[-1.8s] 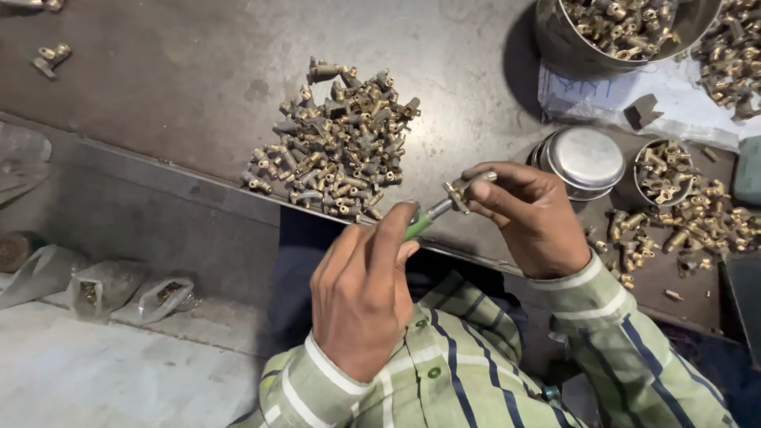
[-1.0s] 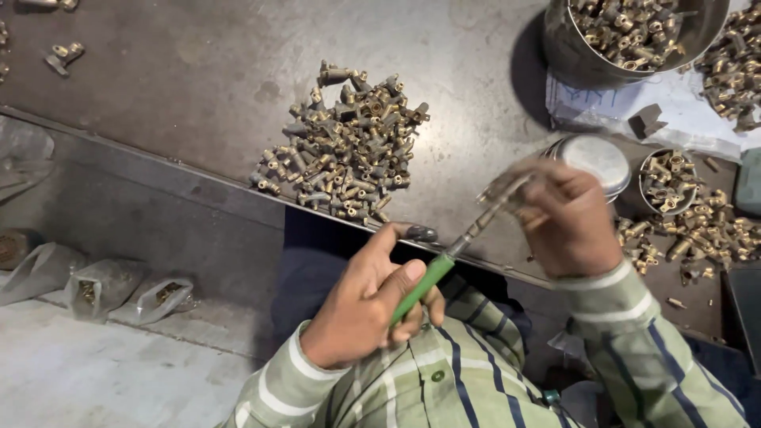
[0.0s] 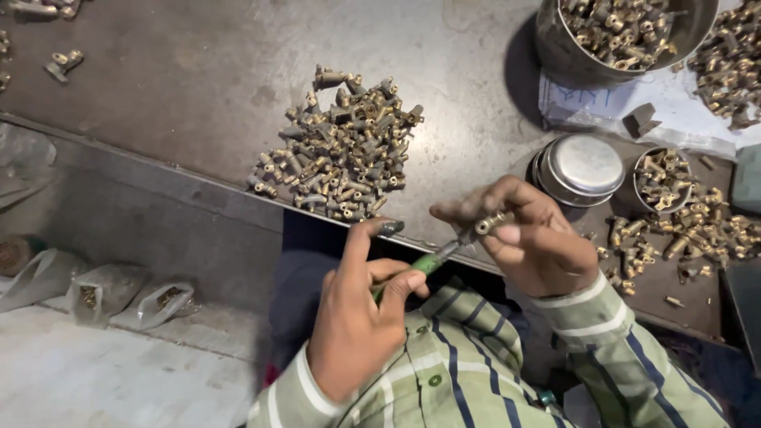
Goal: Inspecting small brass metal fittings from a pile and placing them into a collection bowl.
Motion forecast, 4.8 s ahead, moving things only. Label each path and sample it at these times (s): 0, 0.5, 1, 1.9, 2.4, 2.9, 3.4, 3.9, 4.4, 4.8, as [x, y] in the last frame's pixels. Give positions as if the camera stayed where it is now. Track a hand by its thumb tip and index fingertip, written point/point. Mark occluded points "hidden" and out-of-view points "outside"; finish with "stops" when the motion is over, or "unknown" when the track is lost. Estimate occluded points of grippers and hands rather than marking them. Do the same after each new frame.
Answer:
green-handled tool: [421, 267] [409, 256] [448, 182] [339, 248] [391, 246] [372, 277] [376, 262] [437, 272] [526, 305] [538, 307]
flanged brass fitting: [485, 226] [452, 225] hidden hidden hidden hidden hidden hidden hidden hidden
flanged brass fitting: hidden hidden hidden [399, 189] [438, 205] [425, 227] [424, 229] hidden hidden hidden
left hand: [415, 269]/[391, 219] [399, 267]/[381, 209] [445, 218]/[419, 146] [328, 268]/[307, 224] [384, 263]/[373, 221] [364, 289]/[353, 244] [364, 276]/[360, 246] [415, 267]/[415, 233] [402, 270]/[429, 211] [393, 271]/[443, 214]
right hand: [512, 233]/[495, 208] [507, 187]/[484, 179] [458, 144]/[459, 130] [400, 191]/[407, 176] [450, 210]/[448, 194] [439, 231]/[436, 199] [437, 230]/[429, 205] [456, 235]/[434, 224] [486, 259]/[462, 238] [497, 257]/[468, 237]

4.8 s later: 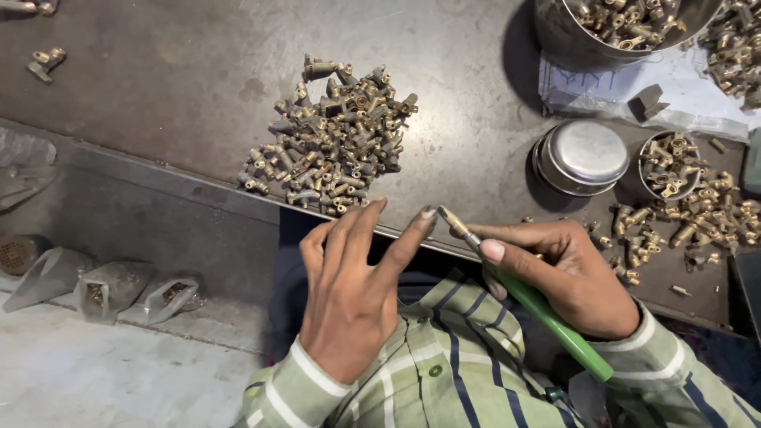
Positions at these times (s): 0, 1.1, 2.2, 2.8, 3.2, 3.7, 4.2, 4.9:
green-handled tool: [533, 302] [385, 232] [398, 238] [398, 246] [425, 252] [416, 239] [410, 252] [414, 201]
flanged brass fitting: hidden [482, 164] [472, 187] [473, 193] [491, 184] [482, 185] [487, 186] hidden
left hand: [382, 270]/[429, 210] [359, 255]/[342, 221] [361, 265]/[358, 223] [369, 258]/[355, 220] [396, 262]/[397, 236] [402, 252]/[388, 225] [401, 266]/[381, 227] [402, 222]/[396, 178]
right hand: [489, 251]/[460, 232] [519, 145]/[493, 139] [499, 171]/[476, 160] [511, 188]/[480, 151] [507, 183]/[490, 170] [500, 179]/[487, 173] [502, 187]/[491, 173] [493, 165]/[481, 162]

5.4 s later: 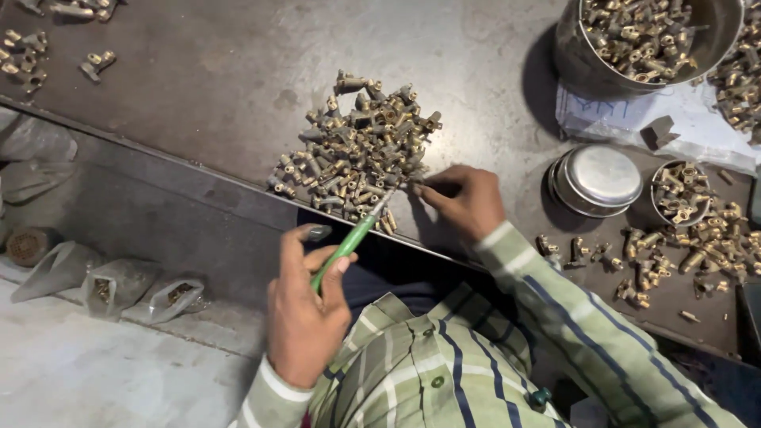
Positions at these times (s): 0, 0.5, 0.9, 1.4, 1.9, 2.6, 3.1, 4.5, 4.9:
green-handled tool: [350, 244] [426, 233] [351, 283] [415, 266] [539, 293] [551, 314] [434, 231] [413, 249] [424, 257]
flanged brass fitting: [415, 185] [460, 202] [390, 238] [499, 209] hidden hidden [484, 213] [488, 206] [496, 216]
left hand: [336, 260]/[315, 230] [408, 274]/[426, 231] [349, 292]/[324, 273] [403, 265]/[396, 231] [433, 274]/[425, 209] [389, 256]/[459, 207] [444, 268]/[410, 212] [386, 266]/[374, 232] [396, 268]/[382, 230]
right hand: [422, 191]/[428, 183] [464, 225]/[470, 211] [467, 206]/[452, 197] [509, 178]/[479, 169] [511, 250]/[492, 225] [516, 261]/[485, 234] [455, 210]/[448, 194] [514, 178]/[483, 177] [526, 210]/[514, 205]

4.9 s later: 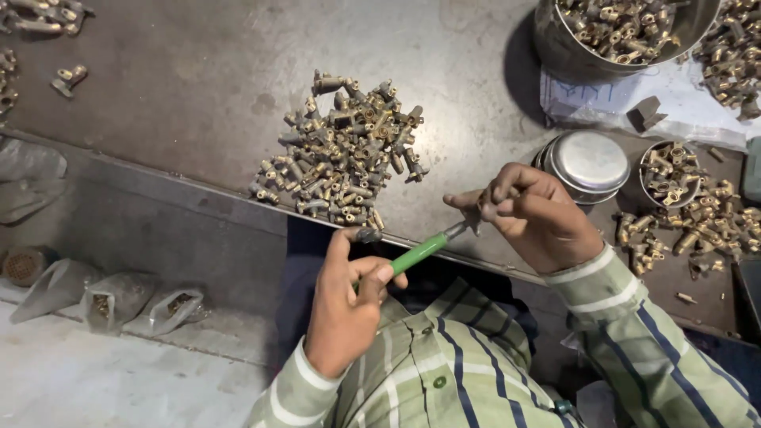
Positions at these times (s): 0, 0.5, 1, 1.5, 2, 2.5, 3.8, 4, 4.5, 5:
green-handled tool: [414, 256] [408, 245] [431, 261] [427, 238] [414, 263] [397, 257] [416, 233] [397, 249] [371, 271] [439, 265]
flanged brass fitting: [483, 212] [474, 197] [490, 197] [478, 196] [495, 211] [463, 229] hidden hidden hidden hidden
flanged brass fitting: [415, 166] [415, 166] [415, 166] [415, 166] [415, 166] [415, 166] [458, 186] [444, 197] [401, 226] hidden
left hand: [386, 268]/[371, 230] [381, 263]/[370, 225] [406, 265]/[403, 237] [411, 253]/[406, 224] [408, 270]/[393, 232] [383, 261]/[371, 216] [398, 258]/[392, 211] [393, 259]/[373, 218] [367, 280]/[344, 247] [432, 260]/[409, 215]
right hand: [512, 203]/[501, 199] [500, 180]/[477, 176] [509, 192]/[491, 180] [495, 186]/[481, 181] [525, 187]/[475, 178] [522, 180]/[504, 173] [460, 211]/[464, 203] [451, 219]/[457, 210] [421, 213]/[416, 196] [457, 233]/[434, 222]

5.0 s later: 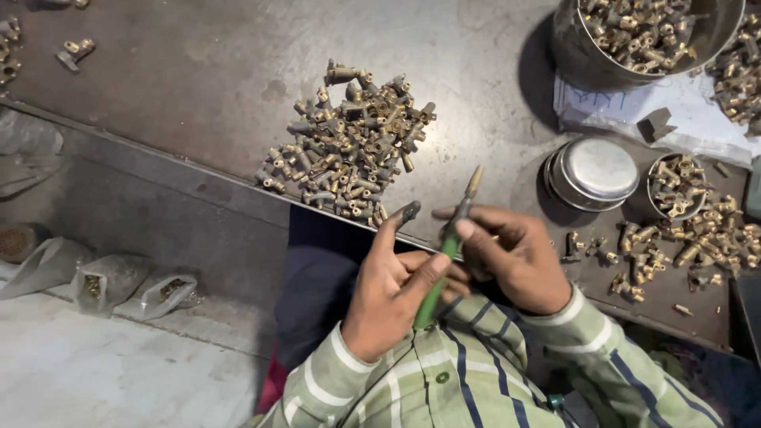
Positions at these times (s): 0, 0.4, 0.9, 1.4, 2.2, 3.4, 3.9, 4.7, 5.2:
green-handled tool: [442, 264] [527, 298] [536, 295] [530, 292] [408, 221] [423, 232] [441, 235] [439, 224] [446, 247]
flanged brass fitting: hidden hidden hidden hidden [482, 204] [489, 194] [502, 183] [500, 193] [546, 170]
left hand: [436, 258]/[414, 212] [434, 257]/[435, 187] [442, 265]/[443, 192] [437, 266]/[455, 194] [389, 240]/[367, 200] [391, 241]/[401, 222] [417, 249]/[418, 230] [398, 246]/[421, 223] [421, 248]/[422, 217]
right hand: [462, 232]/[439, 221] [494, 247]/[470, 222] [503, 242]/[471, 221] [499, 241]/[472, 213] [495, 184]/[472, 170] [504, 188]/[491, 183] [519, 181]/[506, 174] [519, 181]/[500, 175] [581, 165]/[557, 152]

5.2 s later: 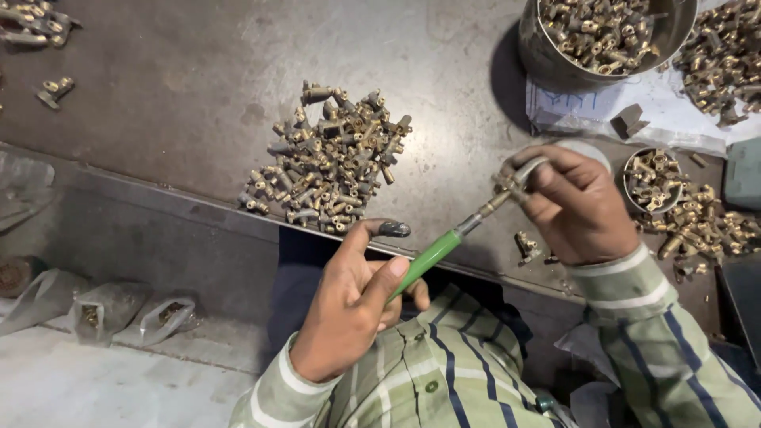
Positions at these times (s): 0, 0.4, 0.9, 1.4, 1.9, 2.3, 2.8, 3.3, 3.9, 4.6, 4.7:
green-handled tool: [428, 258] [412, 244] [389, 245] [346, 258] [350, 257] [420, 242] [405, 236] [347, 257] [374, 260] [390, 271] [398, 270]
flanged brass fitting: [518, 177] [481, 198] [584, 107] hidden hidden hidden hidden hidden hidden hidden hidden
small tapered brass plug: [388, 175] [388, 175] [388, 175] [388, 175] [440, 188] [480, 190] [434, 207] [375, 203] [394, 212] [411, 221] [420, 212]
flanged brass fitting: hidden hidden hidden hidden hidden hidden hidden [398, 157] [418, 218] [436, 201] [471, 210]
left hand: [403, 261]/[404, 230] [389, 271]/[382, 248] [384, 251]/[358, 209] [337, 267]/[308, 238] [342, 264]/[314, 237] [411, 255]/[390, 220] [375, 268]/[387, 237] [341, 265]/[315, 241] [369, 276]/[361, 229] [376, 282]/[358, 247] [383, 274]/[364, 240]
right hand: [554, 169]/[531, 158] [515, 191]/[488, 177] [601, 106]/[585, 110] [409, 169]/[406, 158] [449, 201]/[458, 189] [503, 177]/[482, 183] [455, 185]/[452, 203] [409, 162]/[407, 144] [432, 212]/[433, 201] [446, 196]/[432, 185] [486, 181]/[462, 171]

